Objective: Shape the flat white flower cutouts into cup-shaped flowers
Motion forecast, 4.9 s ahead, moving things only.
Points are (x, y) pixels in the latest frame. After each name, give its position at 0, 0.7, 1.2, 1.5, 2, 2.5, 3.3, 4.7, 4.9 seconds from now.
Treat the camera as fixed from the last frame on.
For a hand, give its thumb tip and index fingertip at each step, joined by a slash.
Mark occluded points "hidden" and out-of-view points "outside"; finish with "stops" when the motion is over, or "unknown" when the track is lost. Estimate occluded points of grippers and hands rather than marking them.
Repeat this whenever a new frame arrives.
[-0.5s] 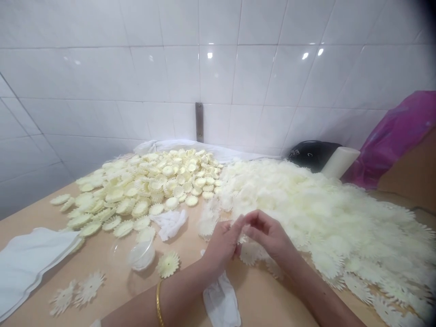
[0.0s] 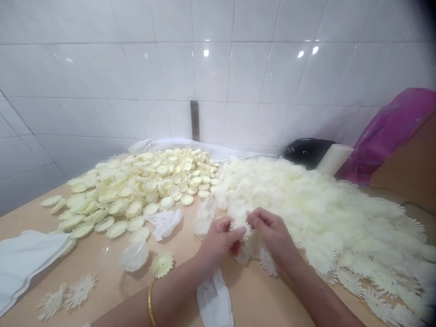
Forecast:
small stack of white flower cutouts: (240, 227) (244, 230) (242, 234) (250, 244) (241, 236) (238, 238) (243, 235) stops
left hand: (247, 228)/(240, 234) (248, 227)/(245, 239) (246, 225)/(242, 240) (256, 235)/(244, 254) (246, 226)/(236, 240) (241, 220)/(236, 235) (248, 229)/(237, 240) (248, 237)/(244, 229) (250, 237)/(245, 238)
right hand: (250, 212)/(256, 228) (250, 212)/(258, 231) (245, 224)/(243, 231) (276, 200)/(276, 214) (271, 203)/(269, 211) (242, 225)/(245, 235) (243, 226)/(242, 228) (264, 208)/(262, 211) (261, 212)/(258, 216)

